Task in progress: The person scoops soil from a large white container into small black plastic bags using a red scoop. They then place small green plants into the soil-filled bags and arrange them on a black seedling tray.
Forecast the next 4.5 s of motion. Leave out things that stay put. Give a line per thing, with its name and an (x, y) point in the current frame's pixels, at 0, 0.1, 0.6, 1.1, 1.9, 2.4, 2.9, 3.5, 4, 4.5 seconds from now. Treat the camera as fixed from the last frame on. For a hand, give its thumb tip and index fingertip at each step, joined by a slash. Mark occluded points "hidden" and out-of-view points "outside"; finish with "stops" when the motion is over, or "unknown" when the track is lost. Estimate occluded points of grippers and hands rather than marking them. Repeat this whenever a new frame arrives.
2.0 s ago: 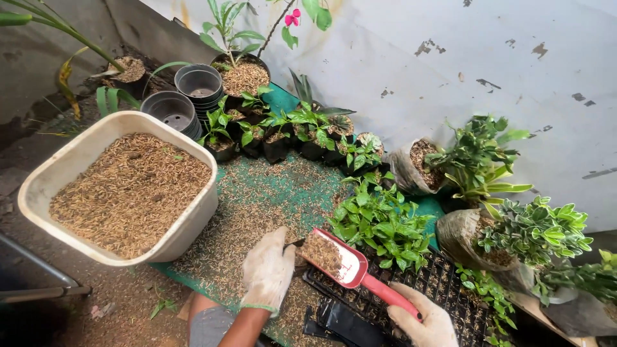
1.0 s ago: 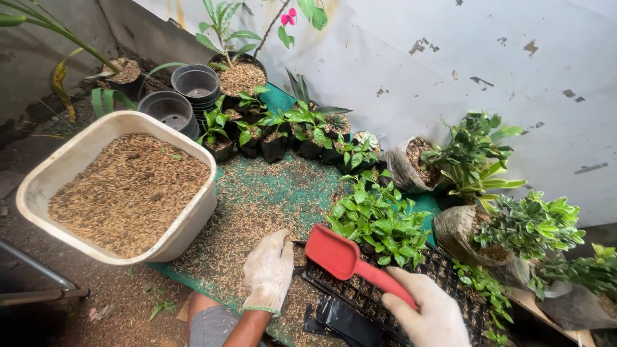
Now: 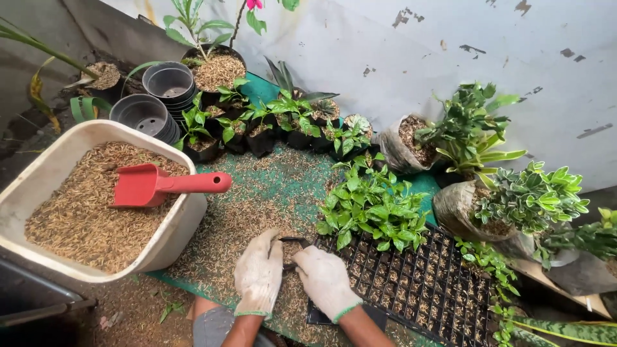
small green seedling: hidden hidden hidden hidden (346, 228) (346, 227) (345, 229) (348, 240) (389, 256) (353, 226)
left hand: (276, 241)/(275, 228) (278, 240)/(276, 226) (286, 244)/(281, 228) (347, 274)/(343, 256) (345, 256)/(336, 241) (345, 254)/(341, 242) (344, 253)/(341, 236) (347, 251)/(342, 232) (356, 264)/(352, 242) (292, 244)/(275, 225)
right hand: (301, 267)/(295, 258) (308, 264)/(304, 264) (305, 277)/(304, 261) (352, 253)/(355, 236) (349, 247)/(346, 247) (351, 236)/(346, 244) (346, 237)/(344, 242) (344, 232)/(341, 246) (373, 260)/(362, 256) (322, 240)/(316, 231)

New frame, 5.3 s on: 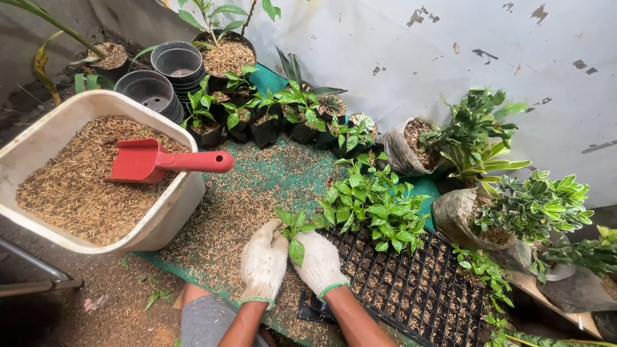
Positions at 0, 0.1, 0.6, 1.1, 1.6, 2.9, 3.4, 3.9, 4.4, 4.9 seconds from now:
red plastic scoop: (159, 161) (159, 161) (159, 161) (159, 161) (159, 161) (159, 159) (156, 169) (156, 192) (173, 197) (188, 196)
small green seedling: (295, 230) (296, 232) (295, 233) (303, 229) (300, 228) (305, 216) stops
left hand: (278, 238)/(286, 223) (279, 239)/(293, 228) (272, 240)/(273, 219) (276, 262)/(275, 227) (292, 242)/(282, 228) (88, 193)/(83, 160) (89, 173)/(84, 160) (111, 189)/(120, 174) (66, 134)/(77, 118) (109, 133)/(119, 115)
right hand: (299, 248)/(295, 254) (301, 244)/(295, 253) (298, 248)/(295, 258) (307, 239)/(307, 247) (310, 256)/(307, 245) (177, 176)/(196, 156) (181, 178)/(186, 180) (176, 207)/(195, 211) (188, 234)/(199, 205) (209, 235)/(210, 222)

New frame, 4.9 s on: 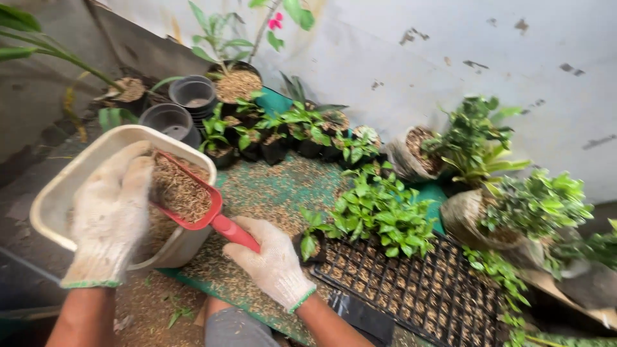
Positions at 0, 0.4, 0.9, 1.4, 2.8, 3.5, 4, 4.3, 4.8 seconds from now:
red plastic scoop: (206, 214) (303, 232) (381, 290) (363, 284) (360, 252) (278, 171) (197, 172) (179, 209) (205, 199)
left hand: (139, 163)/(146, 147) (223, 194)/(209, 167) (316, 254)/(288, 235) (298, 250)/(296, 231) (298, 257)/(295, 230) (286, 244)/(283, 229) (307, 264)/(311, 274) unknown
right hand: (228, 247)/(227, 235) (325, 269)/(322, 240) (403, 325)/(404, 300) (390, 314)/(387, 288) (390, 282)/(397, 267) (306, 197)/(307, 166) (223, 184)/(211, 177) (187, 218)/(194, 215) (215, 220)/(212, 200)

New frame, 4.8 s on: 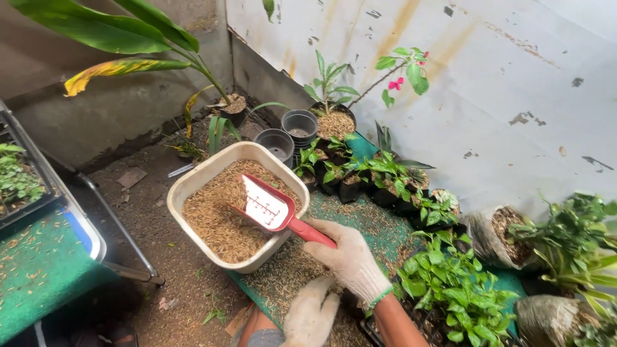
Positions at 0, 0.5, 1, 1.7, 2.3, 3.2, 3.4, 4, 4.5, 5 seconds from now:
red plastic scoop: (284, 218) (433, 311) outside (402, 321) (291, 199) (277, 207) stops
small black plastic bag: hidden (364, 299) (388, 298) (376, 302) (376, 305) (377, 311) (375, 308) (365, 302) (360, 298) (362, 298)
small green seedling: (385, 282) (385, 282) (385, 282) (385, 282) (384, 285) (384, 289) (382, 289) (365, 283) stops
left hand: (333, 296)/(333, 277) (360, 307)/(352, 279) (384, 293)/(385, 262) (370, 296)/(371, 275) (358, 305)/(359, 310) (360, 298)/(371, 276) (357, 298)/(362, 273) (352, 292)/(347, 262) (344, 292)/(342, 263) (347, 289)/(346, 259)
right hand: (308, 246)/(303, 225) outside/(459, 326) outside outside/(440, 341) (337, 236)/(335, 237) (386, 328)/(378, 297) (381, 321)/(374, 296) (375, 311)/(375, 312) (377, 319)/(370, 301) (377, 303)/(374, 304)

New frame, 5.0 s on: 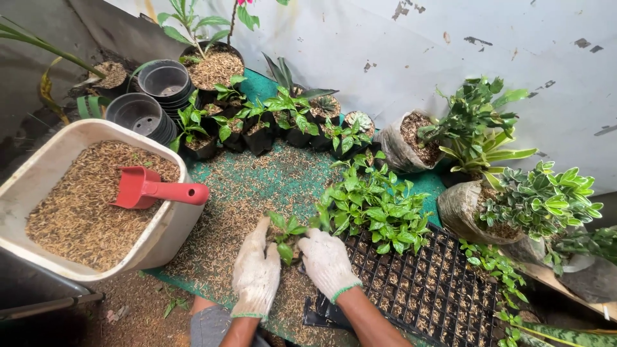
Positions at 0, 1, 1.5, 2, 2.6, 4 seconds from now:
small black plastic bag: (288, 249) (275, 180) (202, 162) (193, 169) stops
small green seedling: (288, 231) (278, 151) (193, 136) (184, 136) stops
left hand: (269, 246)/(263, 217) (231, 243)/(222, 225) unknown
right hand: (307, 247)/(306, 248) (284, 191)/(287, 188) (203, 177)/(203, 171) (227, 194)/(232, 179) (374, 262)/(367, 246) (365, 319)/(358, 320)

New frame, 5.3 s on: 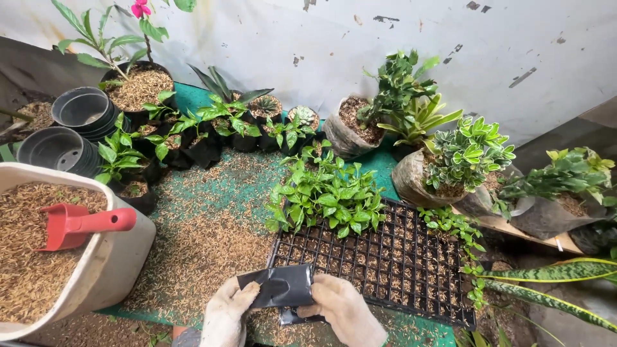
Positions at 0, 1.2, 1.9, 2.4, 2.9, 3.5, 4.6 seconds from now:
red plastic scoop: (77, 225) (77, 225) (77, 225) (77, 225) (77, 225) (77, 223) (91, 261)
small black plastic bag: (278, 286) (267, 275) (264, 282) (265, 288) (243, 289) outside outside
left hand: (256, 286)/(259, 275) (266, 294)/(246, 255) (263, 292)/(257, 270) (282, 321)/(242, 266) (256, 294)/(226, 264) outside outside
right hand: (308, 286)/(293, 286) (285, 281)/(282, 282) (274, 307)/(263, 296) (259, 290)/(258, 282) (224, 305)/(228, 300) (79, 246)/(85, 228) (78, 290)/(98, 273)

